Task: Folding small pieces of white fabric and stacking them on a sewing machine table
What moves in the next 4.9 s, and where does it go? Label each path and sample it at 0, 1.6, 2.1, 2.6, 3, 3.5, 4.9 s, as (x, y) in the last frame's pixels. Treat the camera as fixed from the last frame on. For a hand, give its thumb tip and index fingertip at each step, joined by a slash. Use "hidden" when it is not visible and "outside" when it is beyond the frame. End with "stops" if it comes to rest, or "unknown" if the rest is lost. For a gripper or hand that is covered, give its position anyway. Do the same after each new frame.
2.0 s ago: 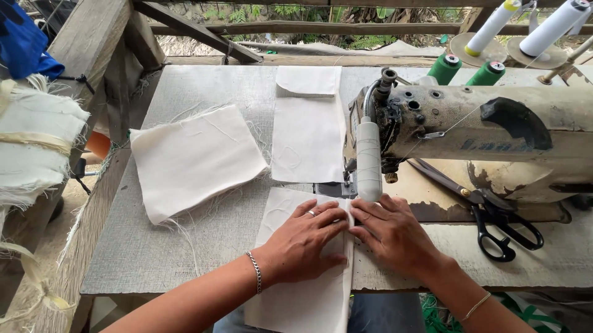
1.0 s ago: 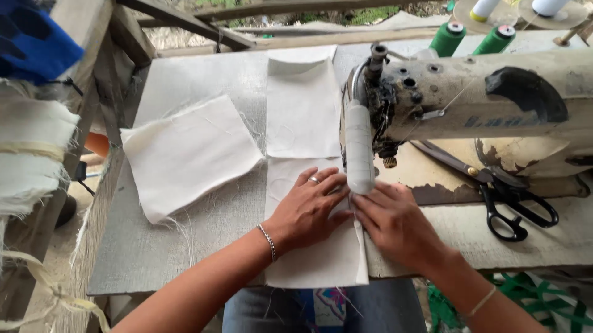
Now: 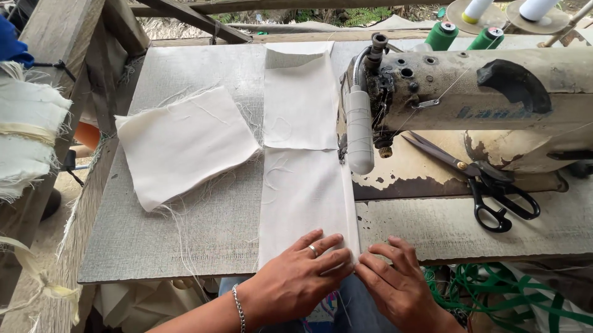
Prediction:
white fabric piece: (306, 211) (302, 119) stops
white fabric piece: (187, 147) (192, 139) (186, 124) (204, 144) (288, 254) (263, 228) (264, 221)
stack of white fabric pieces: (187, 149) (187, 149) (187, 149) (187, 149) (194, 186) (175, 173) (189, 177)
left hand: (337, 285)/(351, 266) (228, 168)/(226, 159) (209, 158)/(212, 159) (229, 159)/(229, 162) (283, 269)/(287, 256) (219, 200)/(235, 196) (196, 122)/(178, 131)
right hand: (363, 276)/(356, 266) (351, 192)/(361, 179) unknown

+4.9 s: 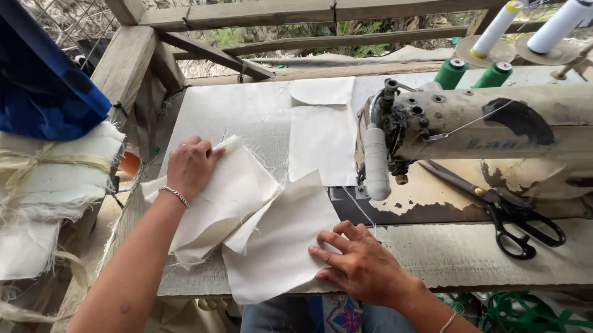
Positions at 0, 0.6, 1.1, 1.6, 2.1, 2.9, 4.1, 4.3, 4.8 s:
stack of white fabric pieces: (215, 199) (212, 196) (202, 194) (204, 187) (207, 189) (206, 189) (210, 175) (209, 177) (186, 188)
curved black magnet: (519, 117) (519, 117) (519, 117) (519, 117) (519, 117) (519, 117) (268, 242) (278, 269) (385, 291)
left hand: (224, 150)/(208, 158) (228, 168)/(227, 153) (237, 170)/(228, 145) (235, 169)/(229, 154) (235, 170)/(230, 154) (235, 170)/(229, 155) (203, 149)/(195, 133) (197, 155)/(193, 133) (178, 165)/(172, 161)
right hand: (317, 275)/(311, 249) (316, 279)/(310, 251) (463, 232)/(459, 226) (506, 202)/(529, 205) (501, 210)/(530, 199) (516, 201)/(529, 209) (260, 251)/(253, 232) (272, 273)/(270, 255) (393, 300)/(387, 278)

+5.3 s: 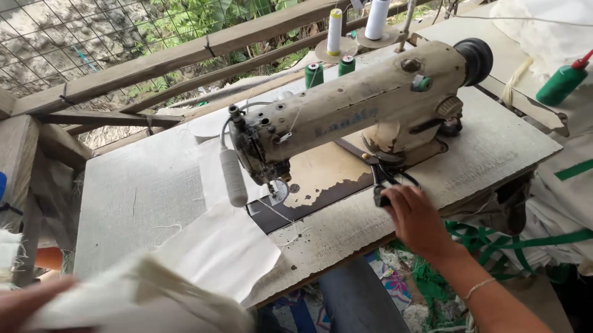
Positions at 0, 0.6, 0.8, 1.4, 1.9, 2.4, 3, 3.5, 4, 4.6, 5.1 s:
white fabric piece: (221, 252) (221, 252) (221, 252) (221, 252) (221, 252) (221, 252) (221, 252) (213, 268) (227, 264) (233, 254) (233, 252)
stack of white fabric pieces: (212, 241) (348, 221) (344, 209) (352, 186) (344, 173) (334, 174) (352, 172) stops
curved black magnet: (382, 196) (434, 190) (486, 167) (497, 155) (423, 185) (371, 173) (344, 143) (341, 160) stops
black-handled scissors: (375, 165) (407, 173) (442, 158) (441, 152) stops
right hand: (382, 208)/(382, 193) (440, 196)/(437, 183) (484, 174)/(486, 162) (495, 164)/(494, 150) (416, 192)/(416, 181) (371, 179)/(374, 171) (343, 157)/(353, 150) (294, 251)/(286, 238) (281, 286)/(277, 278) (276, 282)/(271, 269) (279, 265)/(276, 264)

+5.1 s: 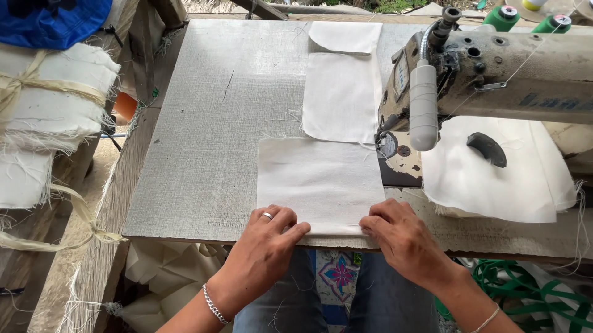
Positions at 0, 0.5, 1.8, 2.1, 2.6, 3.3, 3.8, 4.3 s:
white fabric piece: (320, 190) (315, 187) (302, 192) (304, 222) (338, 210) (347, 194) stops
left hand: (291, 235)/(304, 231) (291, 239)/(300, 230) (274, 252)/(308, 235) (344, 242)/(332, 239) (376, 216)/(381, 174) (378, 200)/(378, 174) (382, 240)/(381, 233) (364, 270)/(382, 248)
right hand: (366, 227)/(363, 225) (372, 231)/(365, 222) (375, 214)/(369, 215) (360, 204)/(359, 184) (381, 183)/(377, 158) (379, 177)/(383, 171) (374, 265)/(394, 248) (383, 261)/(385, 247)

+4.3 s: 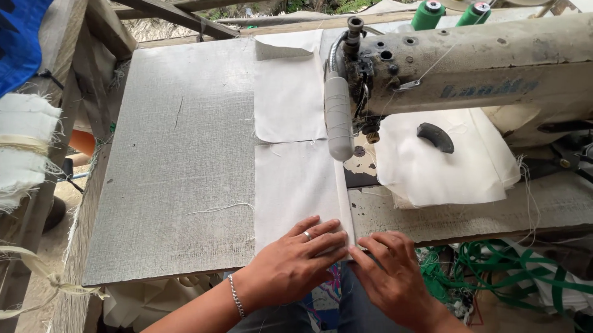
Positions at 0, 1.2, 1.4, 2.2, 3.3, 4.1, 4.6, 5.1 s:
white fabric piece: (301, 202) (298, 145) (293, 124) (291, 110) stops
white fabric piece: (442, 157) (442, 157) (442, 157) (436, 161) (329, 244) (301, 217) (301, 208) (301, 207)
left hand: (334, 275)/(349, 250) (327, 218)/(347, 191) (320, 187)/(325, 174) (400, 189)/(408, 175) (259, 282)/(279, 274) (274, 278)/(284, 268) (265, 260)/(281, 255) (261, 257)/(277, 251)
right hand: (353, 263)/(352, 249) (342, 224)/(348, 190) (334, 203)/(342, 166) (441, 150)/(458, 128) (416, 187)/(428, 169) (348, 269)/(342, 266) (349, 248)/(339, 244) (349, 246)/(345, 239)

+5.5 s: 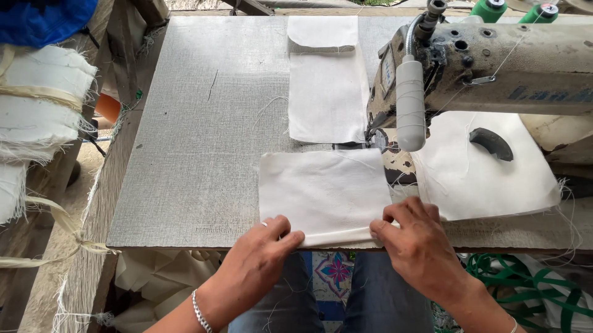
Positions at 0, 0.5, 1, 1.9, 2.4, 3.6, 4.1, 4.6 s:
white fabric piece: (324, 198) (316, 214) (330, 218) (338, 205) (340, 200) (330, 116) (326, 95) (326, 95)
curved black magnet: (492, 142) (492, 142) (492, 142) (492, 142) (492, 142) (492, 142) (492, 142) (481, 137)
left hand: (285, 243)/(297, 243) (356, 225)/(361, 202) (366, 227)/(374, 182) (372, 209)/(376, 182) (368, 270)/(381, 261) (362, 185)/(362, 173) (350, 159)/(349, 154) (450, 207)/(446, 206)
right hand: (373, 233)/(376, 229) (383, 182)/(370, 178) (370, 189)/(371, 168) (373, 187)/(378, 176) (379, 270)/(392, 256) (365, 195)/(375, 169) (475, 183)/(476, 172) (488, 145)/(488, 139)

